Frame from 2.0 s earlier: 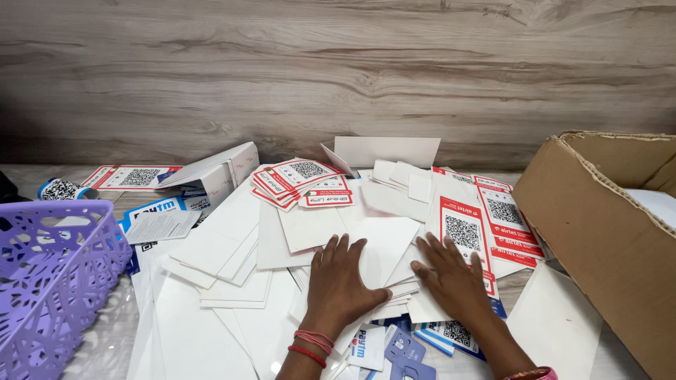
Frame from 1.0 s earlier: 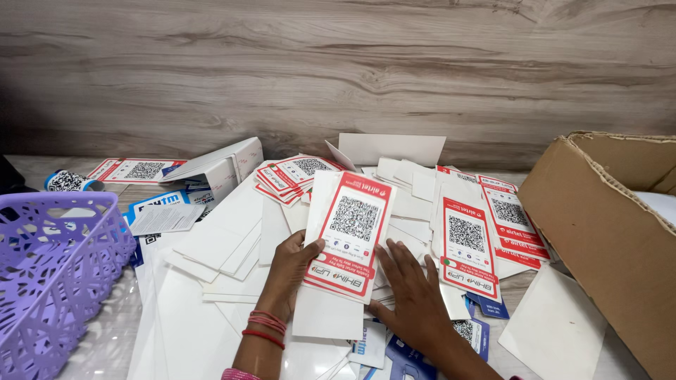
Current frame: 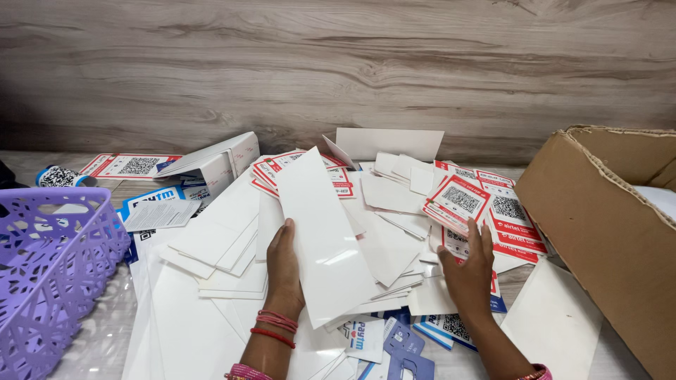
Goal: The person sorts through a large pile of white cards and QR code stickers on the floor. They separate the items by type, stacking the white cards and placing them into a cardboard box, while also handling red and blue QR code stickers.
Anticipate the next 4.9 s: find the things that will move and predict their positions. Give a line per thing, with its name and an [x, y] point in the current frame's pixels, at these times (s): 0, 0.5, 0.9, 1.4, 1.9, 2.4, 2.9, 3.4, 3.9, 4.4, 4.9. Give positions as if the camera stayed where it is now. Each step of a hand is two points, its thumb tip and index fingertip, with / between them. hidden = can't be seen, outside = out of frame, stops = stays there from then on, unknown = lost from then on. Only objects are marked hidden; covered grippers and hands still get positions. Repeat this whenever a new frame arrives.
stack of long white cards: [325, 237] [309, 237] [323, 236] [327, 238] [329, 241] [328, 242] [325, 238] [323, 238] [321, 238] [335, 242] [347, 255]
red QR sticker: [386, 245] [383, 246] [383, 200] [376, 205] [376, 205] [376, 205] [376, 205] hidden hidden hidden hidden
red QR sticker: hidden hidden [399, 252] [402, 252] [485, 194] [448, 199] [448, 199] hidden hidden hidden hidden
red QR sticker: hidden hidden hidden hidden [403, 246] [403, 243] [388, 234] [464, 222] [427, 232] stops
long white card: hidden hidden hidden hidden hidden hidden hidden [404, 258] [392, 261] [450, 196] [346, 261]
left hand: [289, 221]/[306, 218] [282, 222]/[300, 216] [293, 219]/[308, 216] [299, 221]/[307, 214] [304, 223]/[310, 220] [303, 224]/[308, 218] [301, 222]/[314, 214] [300, 221]/[310, 217] [297, 220]/[309, 215] [317, 226]/[323, 223] [333, 236]/[334, 227]
right hand: [440, 248]/[469, 218] [368, 296]/[376, 256] [447, 240]/[447, 233] [411, 261]/[429, 232] [473, 229]/[478, 232] [383, 293]/[390, 246] [419, 257]/[422, 246] [478, 243]/[510, 222] [400, 292]/[404, 249] [458, 238]/[446, 221] [388, 267]/[399, 240]

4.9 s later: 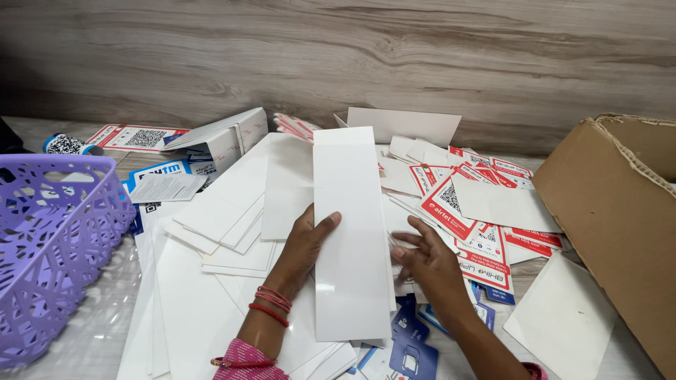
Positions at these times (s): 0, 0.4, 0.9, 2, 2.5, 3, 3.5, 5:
stack of long white cards: [353, 234] [373, 251] [416, 238] [407, 248] [402, 249] stops
long white card: [351, 241] [370, 255] [416, 242] [406, 251] [402, 253] stops
left hand: [339, 214]/[340, 205] [349, 215]/[349, 221] [321, 230]/[286, 202] [322, 224]/[278, 194] [322, 222]/[283, 197] [311, 214]/[279, 192] [313, 227]/[283, 190] [312, 217]/[271, 188]
right hand: [395, 249]/[407, 222] [398, 251]/[393, 246] [435, 233]/[417, 235] [431, 235]/[412, 236] stops

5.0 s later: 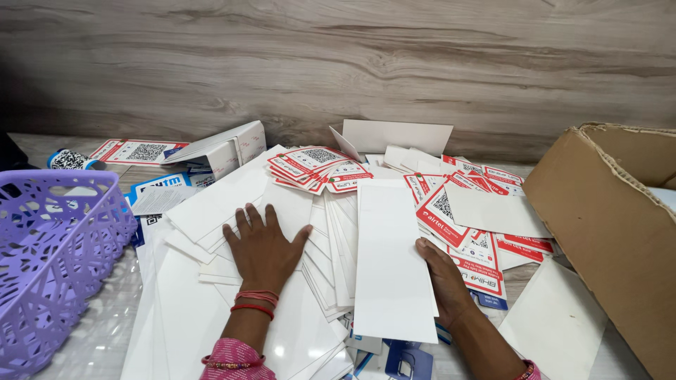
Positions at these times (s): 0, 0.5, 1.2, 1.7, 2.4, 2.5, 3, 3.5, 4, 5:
stack of long white cards: [393, 260] [390, 260] [398, 254] [394, 256] [384, 257] [384, 257] [383, 258] [384, 257] [381, 238] [386, 254]
long white card: [393, 264] [390, 264] [398, 257] [397, 325] hidden hidden hidden hidden hidden hidden
long white card: [285, 211] [303, 231] [311, 223] [387, 249] [381, 251] [381, 252] [381, 253] [384, 267] hidden hidden
long white card: hidden [226, 206] [226, 206] [226, 206] [243, 199] [254, 205] [249, 189] [343, 212] [374, 219] [388, 248]
left hand: [307, 227]/[266, 199] [322, 253]/[283, 215] [297, 201]/[297, 200] [371, 234]/[362, 214] [268, 222]/[221, 210] [281, 224]/[238, 207] [262, 224]/[210, 198] [325, 215]/[330, 207] [359, 232]/[343, 212] [298, 228]/[260, 204]

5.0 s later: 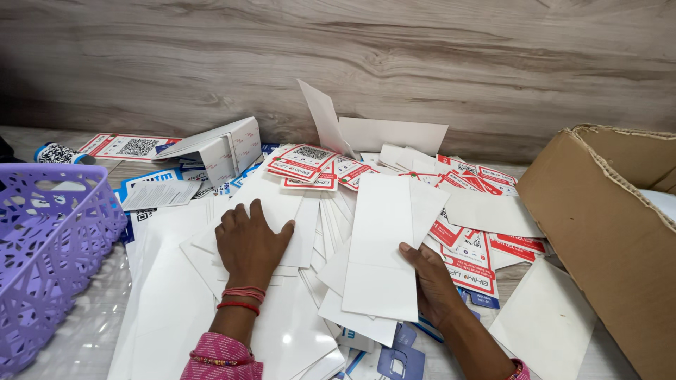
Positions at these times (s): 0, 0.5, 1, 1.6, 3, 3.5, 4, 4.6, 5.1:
stack of long white cards: [380, 253] [379, 255] [379, 253] [376, 257] [375, 260] [375, 261] [371, 260] [392, 222] [424, 202]
long white card: [264, 211] [260, 227] [239, 184] [371, 255] [369, 259] [370, 258] hidden hidden hidden
long white card: hidden hidden [286, 229] [283, 220] [240, 207] [236, 115] [369, 254] [382, 219] hidden
left hand: [292, 227]/[253, 202] [256, 224]/[236, 217] [233, 193]/[246, 191] [302, 221]/[296, 201] [256, 229]/[207, 208] [243, 188]/[232, 184] [344, 242]/[334, 246] [339, 222]/[339, 229] [390, 260]/[371, 226]
right hand: [402, 245]/[394, 242] [400, 245]/[394, 241] [399, 245]/[393, 243] [397, 246]/[390, 245] [393, 246]/[386, 251] [394, 247]/[388, 249] [397, 247]/[389, 246] [418, 234]/[407, 229] [390, 260]/[391, 253]

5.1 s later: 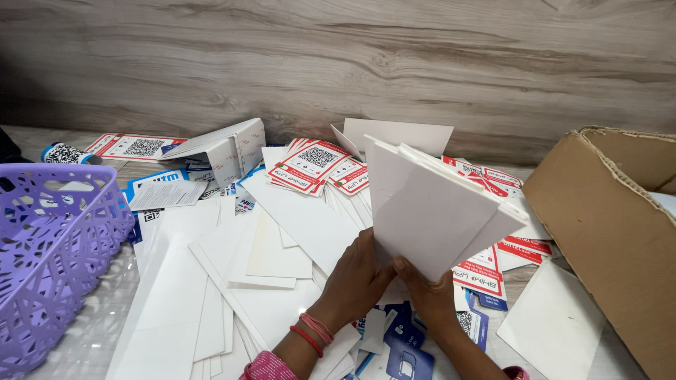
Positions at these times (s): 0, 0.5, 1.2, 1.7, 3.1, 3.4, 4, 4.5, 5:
stack of long white cards: [433, 206] [455, 194] [409, 213] [570, 212] outside hidden hidden hidden hidden
bunch of long white cards: hidden hidden hidden hidden hidden [406, 227] [392, 224] [392, 222] [391, 229]
left hand: [399, 264]/[380, 229] [412, 259]/[399, 248] [378, 246]/[388, 244] [493, 225]/[511, 236] [583, 351]/[579, 301] [433, 279]/[420, 248] [407, 249]/[389, 223] stops
right hand: [398, 263]/[399, 257] [430, 245]/[433, 248] [367, 320]/[385, 249] [604, 278]/[592, 241] outside [655, 176]/[670, 172] [406, 268]/[416, 239] [397, 272]/[406, 247] [401, 279]/[420, 240]

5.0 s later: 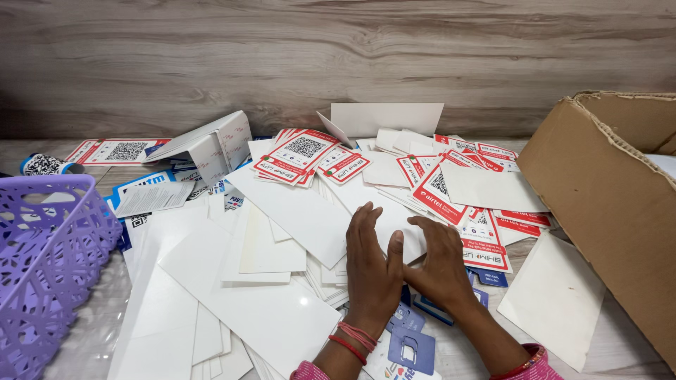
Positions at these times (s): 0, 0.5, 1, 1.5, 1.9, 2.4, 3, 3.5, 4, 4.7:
bunch of long white cards: [380, 211] [387, 202] [363, 197] [307, 185] [311, 176] [335, 185] [336, 189] [356, 181] [344, 201] [339, 206]
stained white card: hidden hidden hidden hidden hidden [410, 245] [427, 149] [357, 206] [338, 206] [337, 208]
left hand: [399, 233]/[377, 209] [392, 231]/[364, 206] [387, 229]/[365, 208] [344, 227]/[305, 203] [345, 229]/[303, 202] [342, 222]/[306, 197] [335, 222]/[311, 201] [366, 224]/[340, 203] [336, 222]/[317, 212] [334, 220]/[316, 208]
right hand: [395, 261]/[412, 220] [407, 246]/[434, 204] [392, 262]/[418, 211] [381, 258]/[397, 218] [375, 269]/[396, 221] [395, 272]/[422, 225] [470, 205]/[460, 204] [415, 231]/[405, 237] [392, 267]/[412, 229] [394, 262]/[410, 224]

